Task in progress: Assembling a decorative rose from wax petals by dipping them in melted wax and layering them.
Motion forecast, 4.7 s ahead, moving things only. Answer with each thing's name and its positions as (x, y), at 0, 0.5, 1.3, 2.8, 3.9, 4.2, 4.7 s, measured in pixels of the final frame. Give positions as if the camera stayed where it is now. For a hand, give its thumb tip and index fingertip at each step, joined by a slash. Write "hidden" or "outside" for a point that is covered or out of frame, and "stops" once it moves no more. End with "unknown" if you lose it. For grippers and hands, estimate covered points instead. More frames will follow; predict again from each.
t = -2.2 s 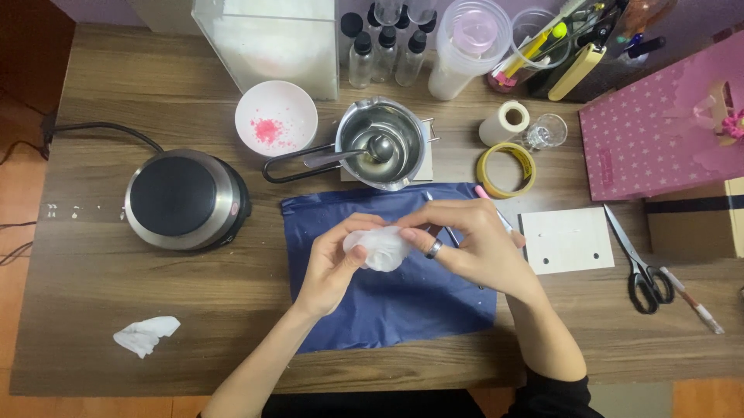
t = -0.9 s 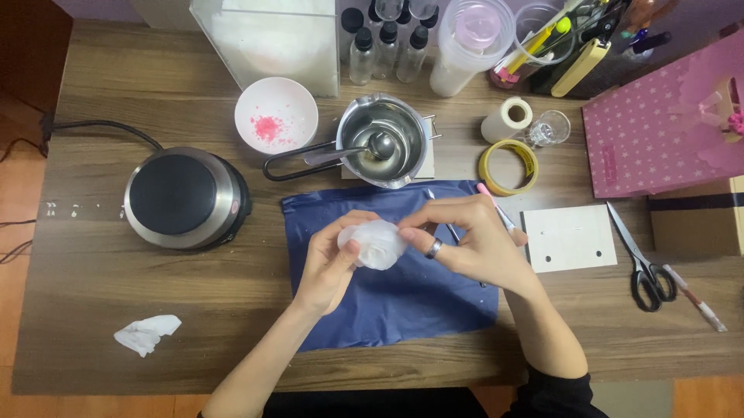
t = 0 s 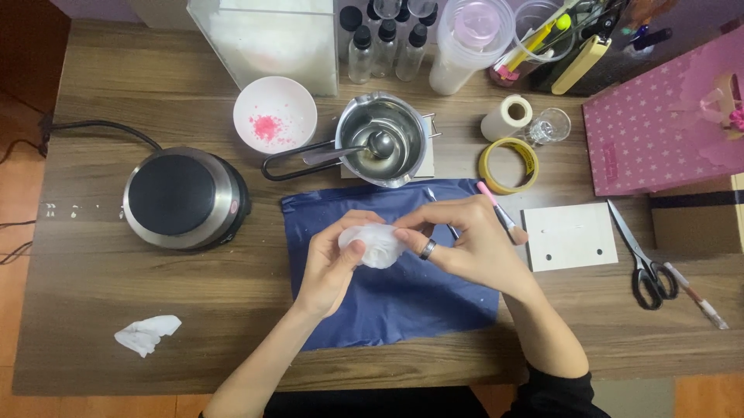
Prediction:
white wax rose: (374, 245) (373, 244) (370, 243) (374, 240) (364, 244) (382, 211) (381, 226)
left hand: (362, 238)/(379, 233) (362, 235)/(379, 229) (361, 234)/(375, 229) (361, 250)/(374, 223) (350, 254)/(339, 229) (366, 236)/(358, 196) (375, 237)/(370, 213)
right hand: (396, 234)/(391, 233) (390, 231)/(387, 228) (386, 248)/(383, 231) (395, 238)/(399, 201) (374, 241)/(383, 243) (398, 211)/(402, 211) (399, 228)/(400, 224)

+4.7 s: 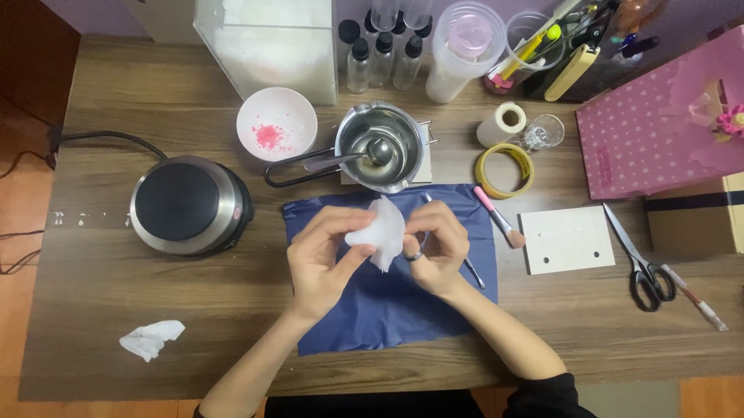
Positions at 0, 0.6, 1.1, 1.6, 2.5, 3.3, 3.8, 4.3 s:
white wax rose: (381, 233) (386, 243) (381, 253) (390, 250) (388, 249) (389, 255) stops
left hand: (375, 244)/(370, 220) (378, 262)/(368, 239) (380, 272)/(370, 250) (373, 279)/(377, 260) (377, 270)/(374, 264) (371, 276)/(368, 267) (361, 265)/(354, 259) (362, 275)/(363, 262)
right hand: (399, 235)/(400, 231) (394, 241)/(395, 241) (386, 250)/(381, 249) (391, 252)/(394, 245) (392, 250)/(395, 243) (410, 254)/(400, 246) (410, 254)/(403, 251) (413, 259)/(408, 254)

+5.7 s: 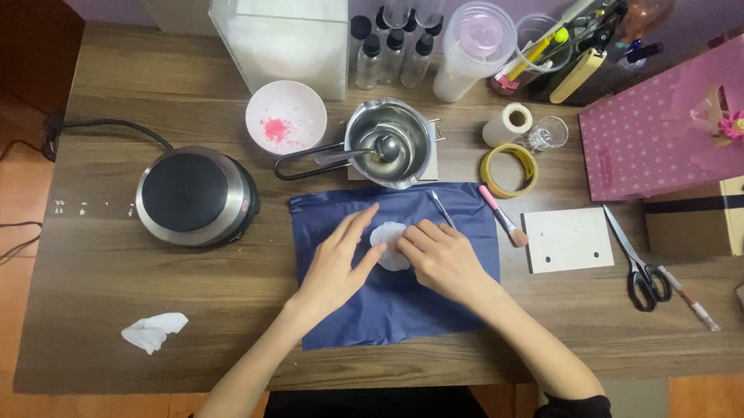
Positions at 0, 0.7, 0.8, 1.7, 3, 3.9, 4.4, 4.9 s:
white wax rose: (391, 246) (396, 246) (402, 241) (365, 256) (372, 266) (365, 254) (362, 256) (379, 232)
left hand: (382, 244)/(377, 205) (371, 239)/(376, 202) (361, 249)/(372, 202) (403, 264)/(380, 265) (408, 265)/(386, 270) (398, 250)/(377, 261) (392, 248)/(362, 249) (348, 224)/(350, 209)
right hand: (414, 241)/(407, 248) (424, 247)/(413, 249) (430, 262)/(417, 251) (425, 238)/(425, 225) (382, 246)/(388, 253) (398, 227)/(400, 217) (386, 262)/(386, 262) (399, 227)/(399, 229)

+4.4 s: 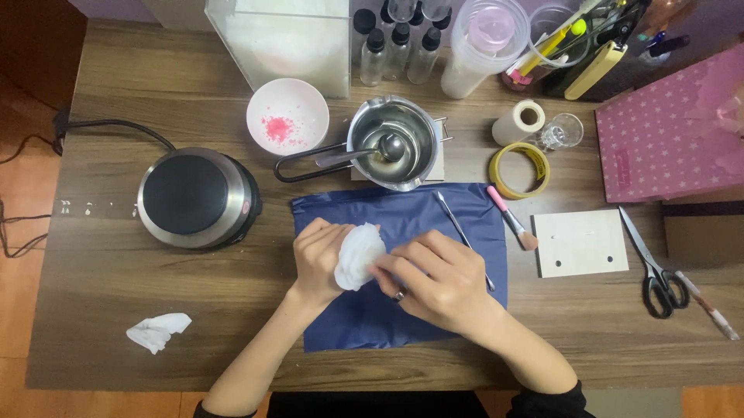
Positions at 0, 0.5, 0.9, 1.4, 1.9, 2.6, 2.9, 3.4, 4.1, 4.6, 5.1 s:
white wax rose: (359, 257) (376, 232) (379, 244) (375, 241) (375, 248) (392, 279) (393, 279) (390, 281) (391, 282) (437, 310) (467, 285)
white wax petal: hidden hidden hidden hidden hidden hidden hidden hidden hidden (411, 263) (359, 261)
left hand: (391, 248)/(361, 249) (346, 223)/(347, 208) (374, 260)/(357, 232) (370, 254)/(366, 223) (363, 253)/(371, 228) (390, 259)/(405, 258) (391, 258)/(406, 259) (389, 259)/(405, 261) (387, 261)/(402, 262) (401, 268)/(411, 259) (359, 274)/(367, 257)
right hand: (382, 264)/(383, 264) (396, 228)/(396, 230) (397, 241)/(394, 238) (400, 238)/(396, 240) (407, 275)/(392, 259) (413, 255)/(406, 253) (409, 259)/(406, 260) (408, 264)/(407, 263) (414, 262)/(408, 256) (421, 197)/(413, 189) (545, 347)/(561, 345)

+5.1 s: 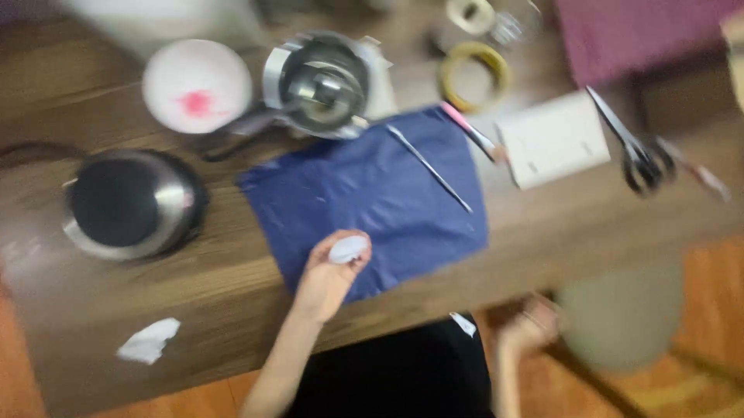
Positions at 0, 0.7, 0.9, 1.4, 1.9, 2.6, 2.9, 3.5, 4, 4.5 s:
white wax rose: (457, 261) (481, 236) (537, 256) (381, 250) (364, 251) (361, 253) (353, 246) (345, 248) (336, 258) (333, 271)
white wax petal: (348, 248) (256, 250) (262, 244) (333, 229) (328, 241) (321, 244) (329, 250) (323, 242) (313, 254) (309, 271)
left hand: (348, 261)/(355, 244) (262, 243)/(273, 224) (272, 253)/(276, 231) (334, 245)/(338, 228) (337, 246)/(339, 236) (332, 250)/(331, 244) (335, 253)/(333, 242) (339, 248)/(337, 240) (334, 252)/(332, 240) (330, 261)/(331, 249)
right hand: (538, 311)/(554, 308) (504, 230)/(485, 207) (550, 262)/(543, 225) (372, 265)/(376, 231) (360, 266)/(360, 240) (359, 267)/(373, 220) (362, 246)/(355, 209) (353, 253)/(362, 232) (333, 277)/(339, 263) (337, 295)/(334, 293)

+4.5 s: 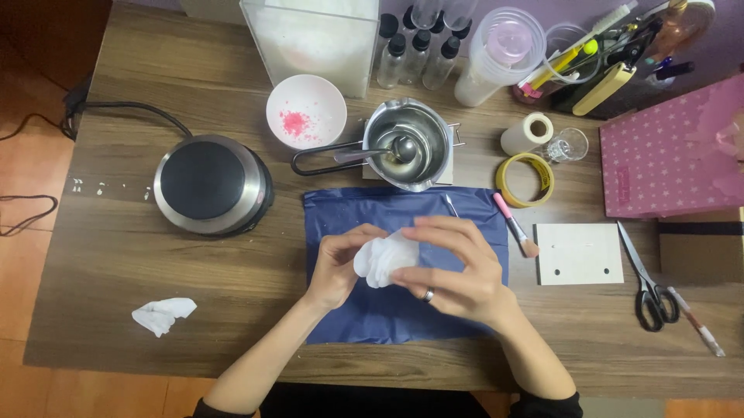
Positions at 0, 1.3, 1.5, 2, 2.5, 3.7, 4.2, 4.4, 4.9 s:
white wax rose: (391, 259) (403, 255) (401, 260) (389, 267) (374, 251) (385, 253) (383, 254) (384, 255) (390, 257)
white wax petal: (362, 259) (381, 236) (376, 249) hidden hidden hidden hidden hidden hidden
left hand: (380, 254)/(386, 241) (391, 258)/(403, 245) (388, 263)/(395, 256) (381, 263)/(386, 262) (380, 263)/(384, 259) (353, 233)/(378, 263) (374, 235)/(380, 244) (375, 238)/(380, 234) (379, 243)/(387, 234)
right hand: (400, 276)/(397, 275) (418, 270)/(421, 269) (420, 273)/(415, 272) (404, 286)/(400, 286) (415, 267)/(419, 262) (405, 274)/(390, 268) (398, 268)/(389, 270) (399, 267)/(394, 269) (407, 268)/(406, 265)

